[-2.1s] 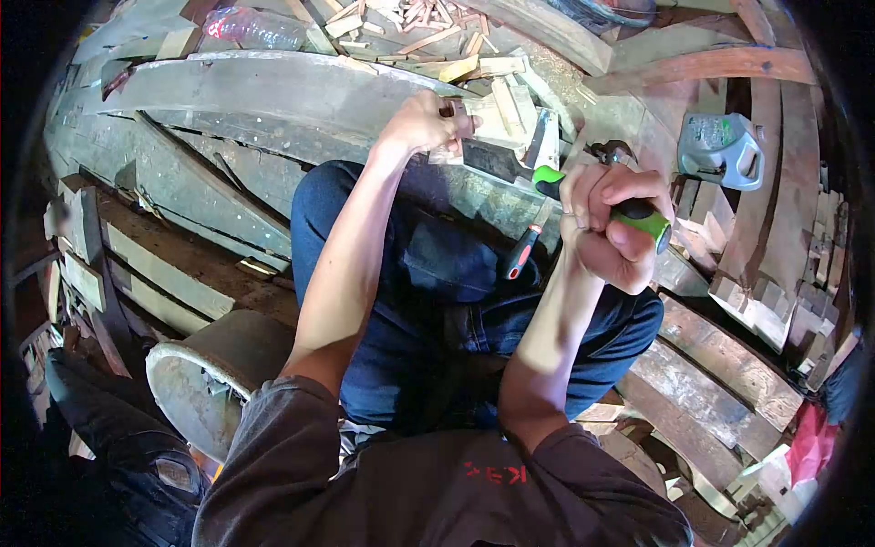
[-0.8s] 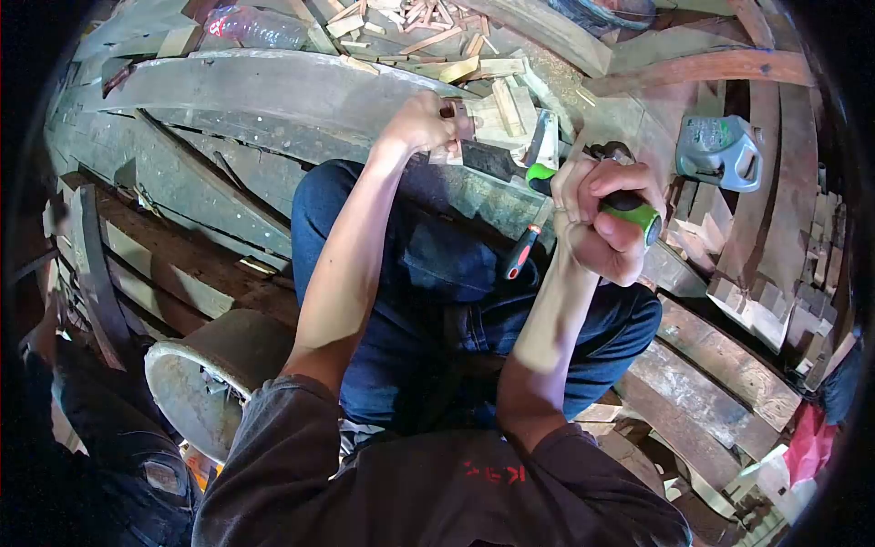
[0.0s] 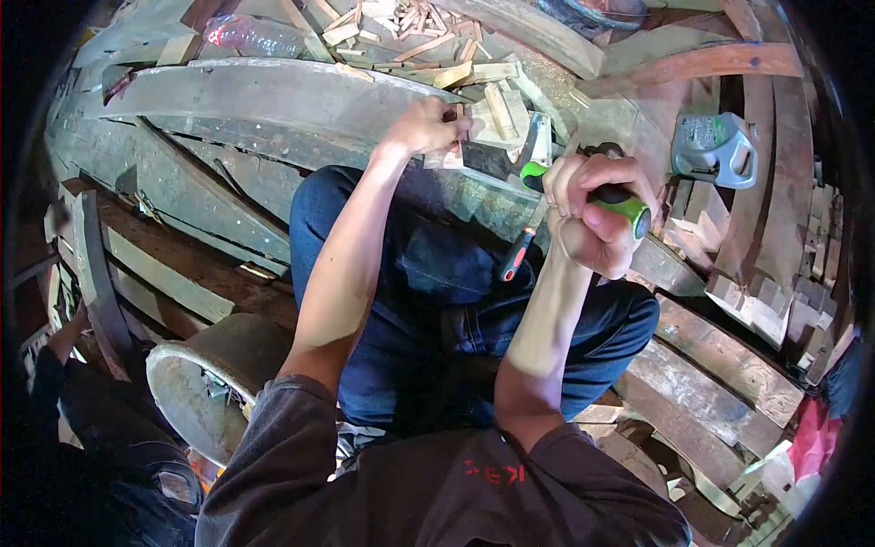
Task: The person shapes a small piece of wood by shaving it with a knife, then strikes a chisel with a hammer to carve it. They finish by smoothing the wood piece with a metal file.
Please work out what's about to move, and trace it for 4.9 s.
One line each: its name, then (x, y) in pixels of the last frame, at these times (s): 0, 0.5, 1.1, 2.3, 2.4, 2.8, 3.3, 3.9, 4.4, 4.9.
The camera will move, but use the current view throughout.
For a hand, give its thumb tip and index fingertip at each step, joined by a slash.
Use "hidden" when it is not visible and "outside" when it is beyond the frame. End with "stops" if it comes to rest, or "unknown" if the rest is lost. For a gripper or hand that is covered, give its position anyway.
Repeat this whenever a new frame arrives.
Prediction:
chisel with green and black handle: (567, 189) (571, 189) (570, 191) (534, 184) (510, 171) (427, 114) (408, 112) (403, 111) (416, 109) (422, 109)
small reddish wood piece: (459, 129) (461, 130) (449, 128) (444, 144) (428, 143) (388, 109) stops
left hand: (474, 125)/(456, 132) (468, 113)/(456, 133) (455, 72)/(440, 89) (460, 129)/(442, 122) (438, 119)/(420, 110) (392, 100)/(382, 101) (392, 102)/(386, 110) (389, 96)/(379, 111) stops
right hand: (598, 217)/(588, 182) (598, 215)/(590, 179) (599, 211)/(592, 179) (566, 200)/(558, 168) (544, 187)/(534, 153) (447, 114)/(433, 94) (429, 107)/(419, 92) (419, 111)/(411, 90) (439, 107)/(431, 86) (455, 98)/(449, 78)

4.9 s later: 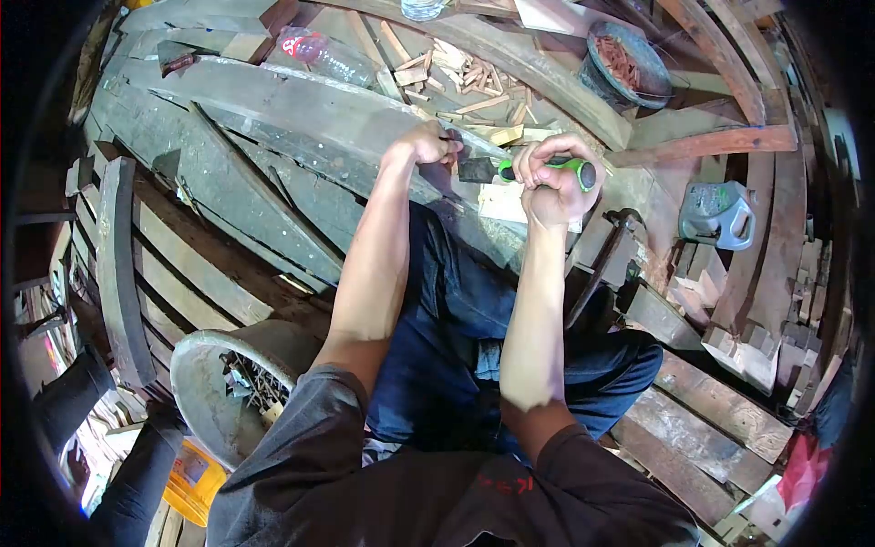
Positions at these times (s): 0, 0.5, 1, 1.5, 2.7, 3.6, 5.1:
chisel with green and black handle: (521, 171) (519, 171) (517, 171) (516, 170) (517, 172) (514, 170) (541, 158)
left hand: (463, 148)/(445, 157) (463, 147)/(443, 159) (465, 140)/(447, 158) (464, 142)/(445, 158) (463, 144)/(448, 155) (453, 131)/(439, 134) (502, 158)/(539, 99)
right hand: (548, 168)/(544, 151) (546, 169)/(553, 141) (544, 166)/(538, 152) (544, 165)/(540, 152) (545, 170)/(539, 152) (537, 170)/(530, 152) (553, 162)/(554, 133)

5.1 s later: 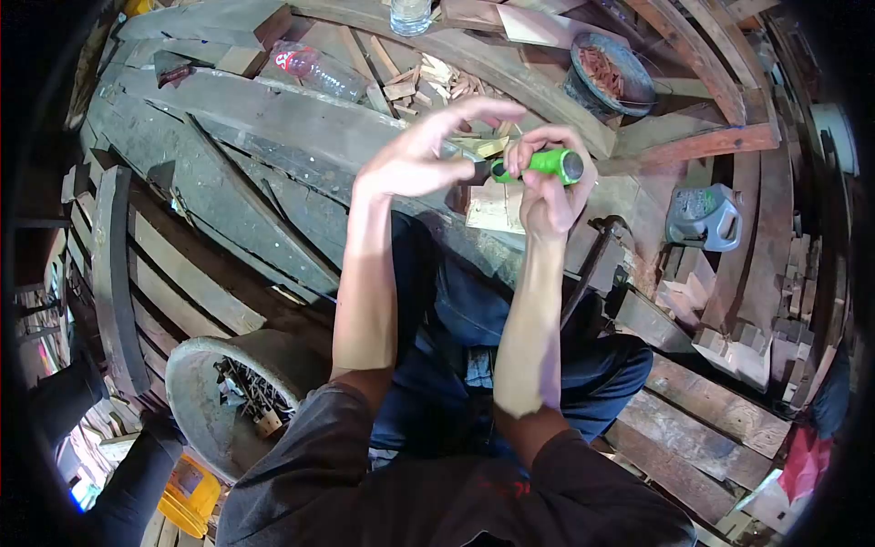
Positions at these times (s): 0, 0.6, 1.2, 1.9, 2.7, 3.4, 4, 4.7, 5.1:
chisel with green and black handle: (520, 167) (452, 115) (376, 105) (381, 102) (409, 109) (413, 112) (409, 113) (427, 126) (431, 130)
small reddish wood piece: hidden (452, 172) (432, 164) (434, 166) (435, 184) (436, 189) (444, 164) stops
left hand: (484, 167)/(518, 111) (462, 128)/(468, 102) (399, 90)/(393, 92) (405, 86)/(399, 94) (444, 94)/(428, 108) (449, 94)/(435, 107) (444, 89)/(428, 103) (462, 106)/(454, 115) (463, 108)/(452, 121)
right hand: (531, 170)/(532, 142) (508, 129)/(515, 111) (440, 182)/(458, 167) (431, 178)/(444, 172) (433, 188)/(441, 180) (434, 192)/(448, 183) (530, 260)/(535, 255) (561, 300)/(563, 297) (566, 300)/(568, 295)

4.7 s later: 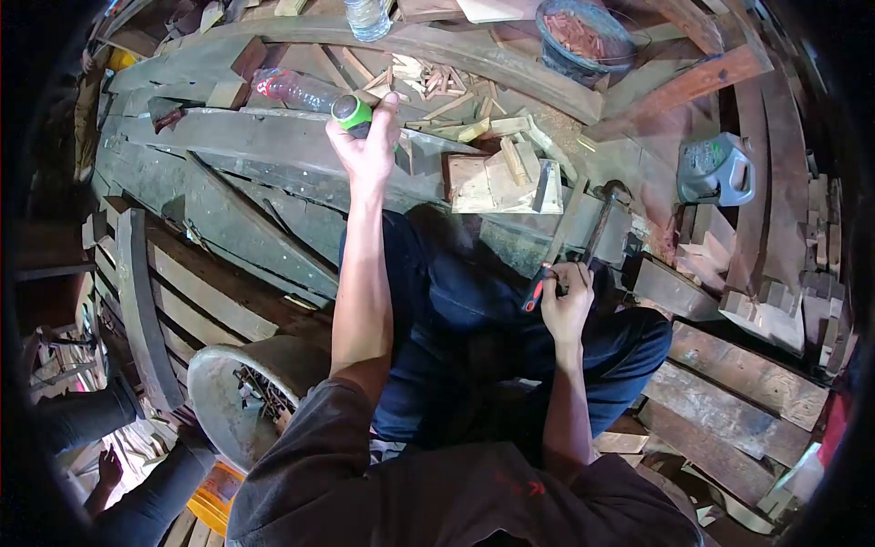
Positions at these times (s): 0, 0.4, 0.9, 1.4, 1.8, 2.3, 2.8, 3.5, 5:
chisel with green and black handle: (364, 124) (370, 127) (371, 129) (373, 128) (375, 129) (380, 129) (391, 130) (369, 133) (400, 156)
left hand: (393, 97)/(387, 108) (397, 99)/(388, 114) (399, 101)/(390, 117) (401, 100)/(391, 117) (405, 103)/(395, 115) (412, 103)/(403, 119) (422, 107)/(416, 117) (393, 104)/(384, 120) (424, 160)/(398, 152)
right hand: (554, 276)/(555, 272) (561, 275)/(561, 270) (560, 274)/(561, 271) (561, 275)/(561, 270) (561, 275)/(561, 270) (570, 275)/(573, 274) (567, 287)/(586, 289) (569, 276)/(574, 277) (565, 270)/(575, 274)

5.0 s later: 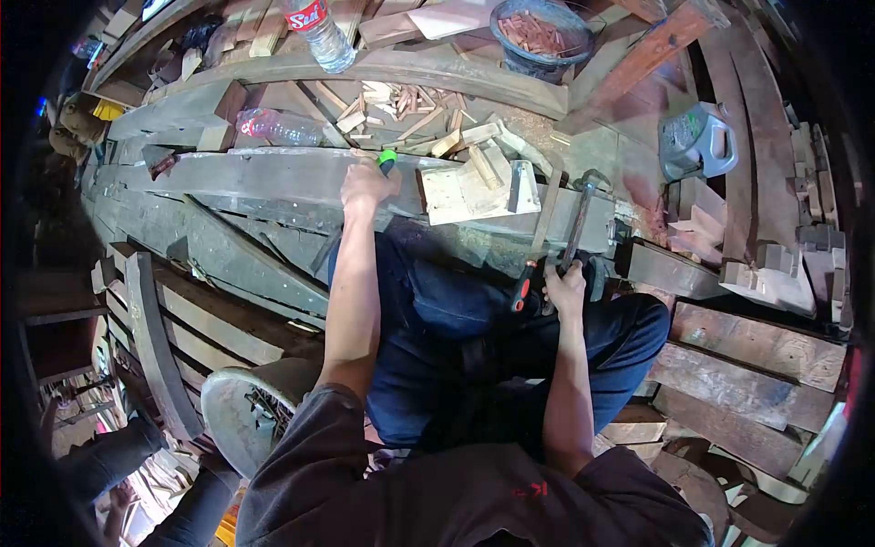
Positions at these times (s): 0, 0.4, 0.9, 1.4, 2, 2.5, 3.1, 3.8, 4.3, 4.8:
chisel with green and black handle: (375, 178) (379, 176) (383, 174) (374, 166) (332, 148) (339, 142) (346, 143) (350, 142) stops
left hand: (397, 179)/(374, 174) (402, 173)/(382, 175) (405, 177)/(390, 180) (398, 160)/(372, 162) (357, 118)/(349, 133) (364, 117)/(360, 133) (370, 117)/(365, 128) (376, 118)/(363, 123) (377, 120)/(362, 121) (378, 120)/(369, 127)
right hand: (550, 265)/(562, 269) (549, 265)/(563, 267) (550, 265)/(562, 269) (550, 267)/(562, 269) (548, 264)/(563, 268) (549, 266)/(561, 268) (549, 265)/(561, 268) (550, 266)/(561, 268) (550, 266)/(560, 268) (568, 260)/(567, 269)

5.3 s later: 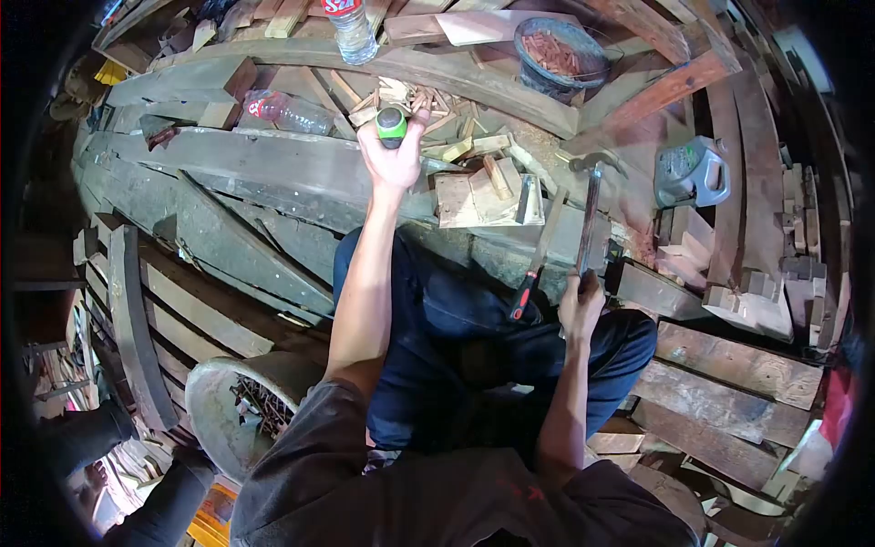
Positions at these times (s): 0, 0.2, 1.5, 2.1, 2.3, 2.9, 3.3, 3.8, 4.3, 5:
chisel with green and black handle: (392, 135) (393, 135) (356, 141) (381, 152) (382, 170) (396, 177) (389, 171) (382, 170) (389, 170) (393, 169)
metal claw hammer: (589, 223) (587, 208) (518, 211) (495, 250) stops
left hand: (421, 115)/(414, 132) (423, 115)/(416, 131) (380, 122)/(368, 124) (408, 144)/(392, 136) (410, 168)/(384, 161) (423, 181)/(398, 171) (415, 165)/(388, 162) (409, 162)/(384, 161) (414, 170)/(392, 162) (417, 175)/(395, 170)
right hand: (574, 272)/(576, 277) (577, 270)/(580, 275) (547, 295)/(556, 296) (510, 307)/(519, 312) stops

